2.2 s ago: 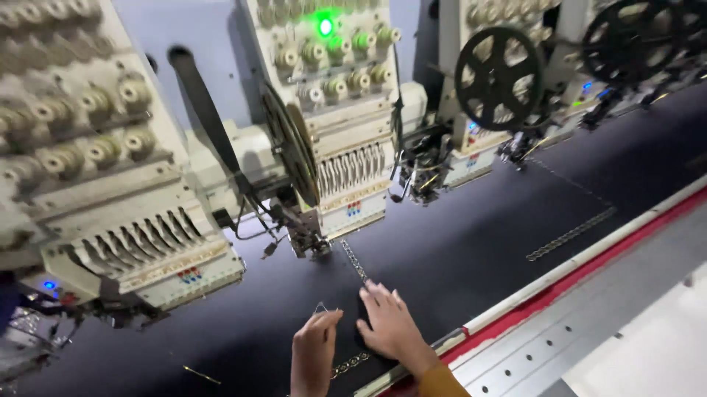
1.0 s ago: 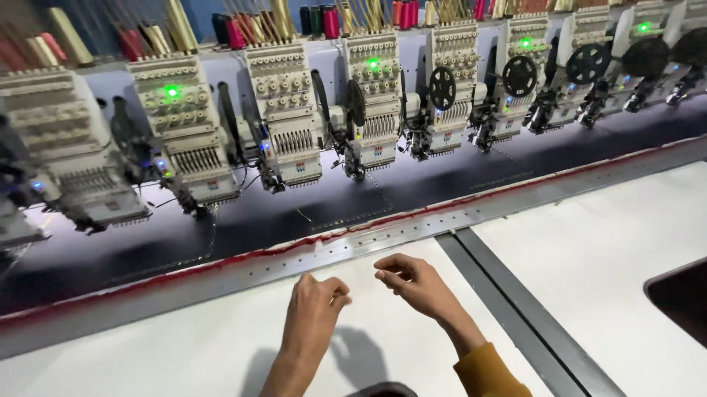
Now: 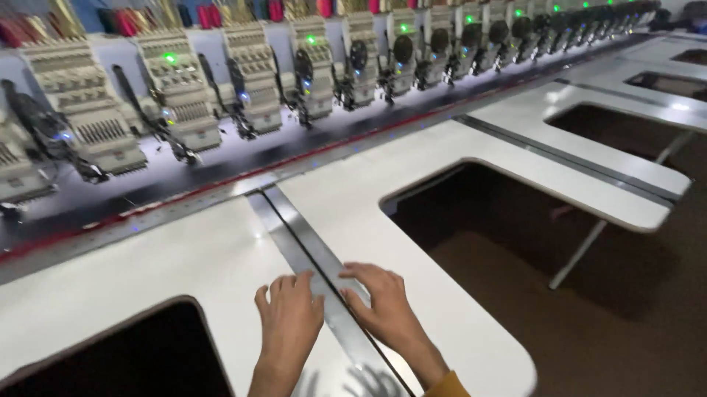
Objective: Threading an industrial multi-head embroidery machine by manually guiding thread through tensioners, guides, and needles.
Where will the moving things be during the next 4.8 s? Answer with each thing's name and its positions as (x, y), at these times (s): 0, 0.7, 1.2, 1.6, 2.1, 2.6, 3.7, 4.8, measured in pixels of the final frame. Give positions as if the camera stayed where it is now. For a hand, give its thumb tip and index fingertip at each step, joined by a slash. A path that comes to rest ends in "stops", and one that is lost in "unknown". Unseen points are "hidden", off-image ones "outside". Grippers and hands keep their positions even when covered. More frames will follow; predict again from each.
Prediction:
gold sequin strip: hidden hidden hidden hidden hidden hidden (204, 135) (196, 156)
left hand: (319, 298)/(310, 274) (389, 254)/(371, 230) (383, 245)/(375, 211) (355, 227)/(347, 202) (295, 170)/(286, 157) (239, 125)/(236, 125) (202, 144)/(202, 147) (189, 166)/(187, 169)
right hand: (345, 290)/(338, 277) (415, 257)/(408, 234) (412, 229)/(394, 213) (389, 206)/(373, 194) (315, 167)/(301, 157) (256, 130)/(249, 124) (226, 161)/(221, 158) (207, 167)/(206, 161)

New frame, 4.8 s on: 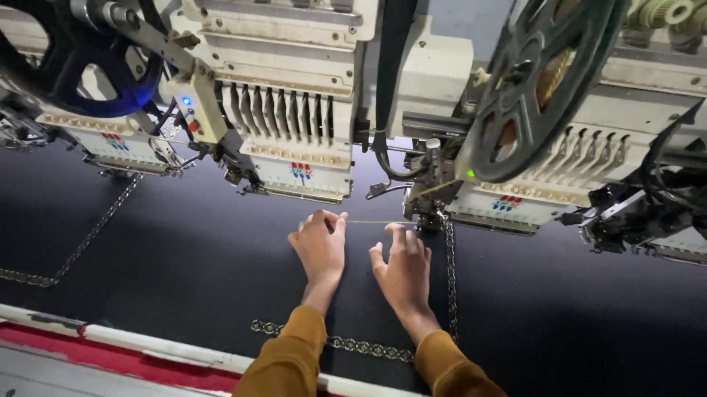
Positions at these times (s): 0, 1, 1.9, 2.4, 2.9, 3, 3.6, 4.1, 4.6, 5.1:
gold sequin strip: (370, 222) (352, 219) (397, 226) (419, 223) (419, 223) (419, 223) (508, 200) (575, 242) (595, 257) (651, 286)
left hand: (345, 216)/(335, 225) (339, 225)/(312, 224) (361, 204)/(357, 196) (368, 213)/(364, 193) (372, 184)/(373, 182) (373, 183)/(372, 180) (447, 218)/(465, 184) (546, 230)/(549, 220) (583, 263)/(588, 242) (650, 278)/(639, 262)
right hand: (380, 248)/(388, 229) (374, 255)/(374, 230) (394, 307)/(399, 277) (396, 304)/(403, 276) (395, 301)/(401, 275) (395, 304)/(401, 276) (576, 224)/(610, 218) outside (670, 260)/(688, 224) outside

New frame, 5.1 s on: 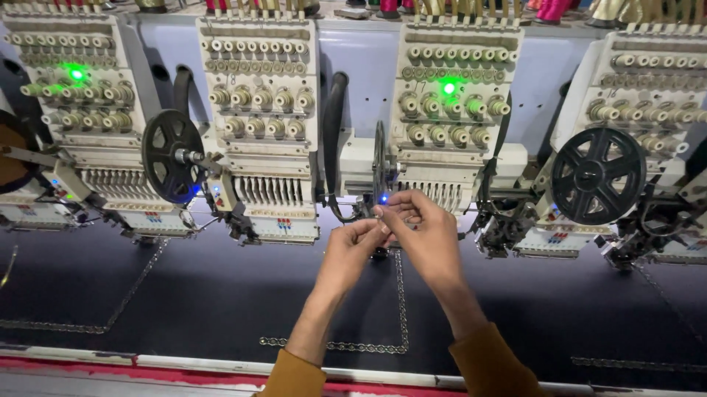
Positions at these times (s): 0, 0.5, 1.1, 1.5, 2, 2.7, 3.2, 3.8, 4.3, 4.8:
gold sequin strip: (382, 226) (381, 239) (380, 247) (381, 238) (379, 251) (382, 243) (384, 235) (385, 229) (384, 234) (376, 227)
left hand: (390, 227)/(397, 225) (384, 224)/(389, 222) (386, 222)/(389, 222) (386, 224)/(387, 225) (385, 225)/(387, 226) (389, 229)/(387, 228) (388, 232)/(390, 229) (390, 229)/(388, 226) (388, 226)/(387, 224) (380, 230)/(380, 228)
right hand: (378, 212)/(385, 204) (382, 213)/(389, 205) (381, 215)/(389, 206) (381, 200)/(394, 198) (385, 215)/(395, 203) (390, 194)/(400, 191) (386, 211)/(394, 201) (389, 194)/(392, 197) (390, 211)/(395, 199) (391, 193)/(398, 191)

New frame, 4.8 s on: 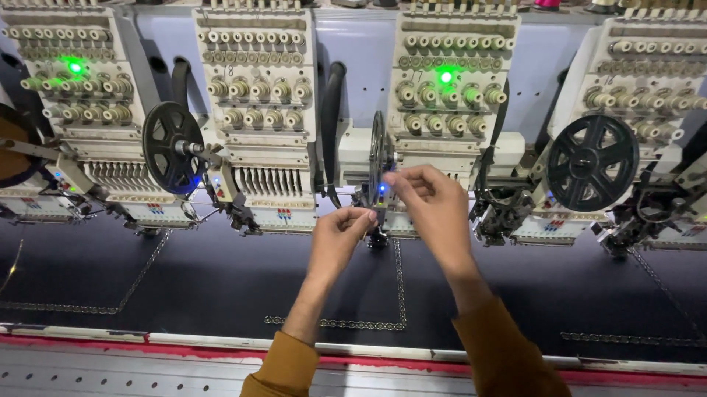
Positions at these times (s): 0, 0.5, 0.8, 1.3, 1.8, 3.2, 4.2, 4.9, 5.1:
gold sequin strip: (373, 214) (342, 231) (342, 231) (342, 231) hidden hidden hidden hidden hidden
gold sequin strip: hidden hidden hidden hidden hidden hidden (491, 224) (457, 240) (450, 238)
left hand: (377, 215)/(376, 214) (326, 254)/(318, 255) (361, 264)/(350, 247) (352, 245)/(339, 232) (331, 272)/(307, 253) (499, 220)/(501, 208) (480, 232)/(480, 230) (439, 243)/(438, 243) (431, 240)/(430, 239)
right hand: (386, 179)/(392, 177) (392, 288)/(403, 279) (373, 288)/(383, 270) (373, 278)/(379, 259) (388, 286)/(397, 266) (457, 288)/(471, 273) (509, 231)/(512, 230) (448, 258)/(450, 241) (444, 256)/(446, 244)

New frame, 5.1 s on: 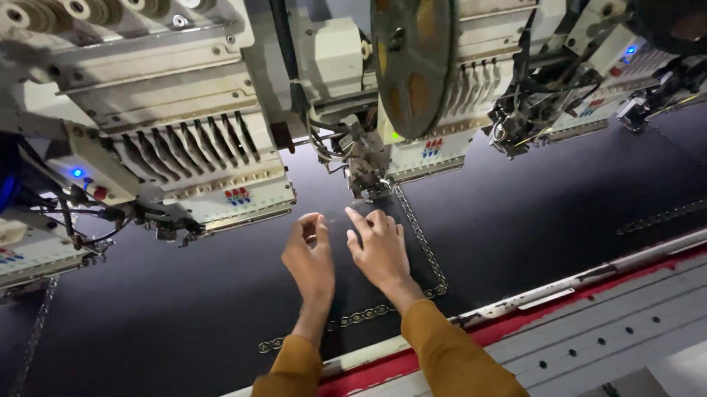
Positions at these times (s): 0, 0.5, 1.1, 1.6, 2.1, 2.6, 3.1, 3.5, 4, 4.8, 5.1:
gold sequin strip: (334, 219) (324, 208) (318, 203) (321, 197) (321, 197) hidden hidden hidden hidden hidden hidden
left hand: (320, 219)/(318, 218) (311, 215)/(308, 217) (308, 216)/(301, 224) (322, 230)/(299, 235) (305, 329)/(291, 306) unknown
right hand: (350, 233)/(350, 213) (351, 230)/(355, 204) (347, 225)/(345, 206) (346, 247)/(350, 219) (346, 335)/(347, 318) unknown

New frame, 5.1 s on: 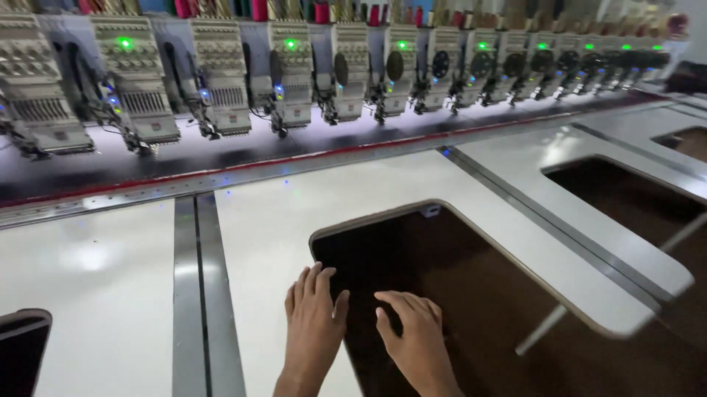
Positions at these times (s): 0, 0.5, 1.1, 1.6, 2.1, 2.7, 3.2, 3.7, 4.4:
gold sequin strip: hidden hidden hidden hidden hidden hidden (207, 125) (209, 145) (203, 151)
left hand: (345, 293)/(334, 272) (366, 265)/(351, 251) (332, 224)/(319, 214) (279, 167)/(269, 161) (233, 120)/(233, 117) (212, 111)/(209, 112) (208, 125)/(208, 125) (206, 147)/(207, 148) (198, 149)/(197, 154)
right hand: (378, 312)/(374, 296) (396, 262)/(388, 250) (356, 208)/(350, 201) (299, 159)/(294, 154) (258, 109)/(252, 103) (212, 82)/(202, 69) (226, 114)/(221, 109) (222, 159)/(220, 153) (211, 156)/(210, 148)

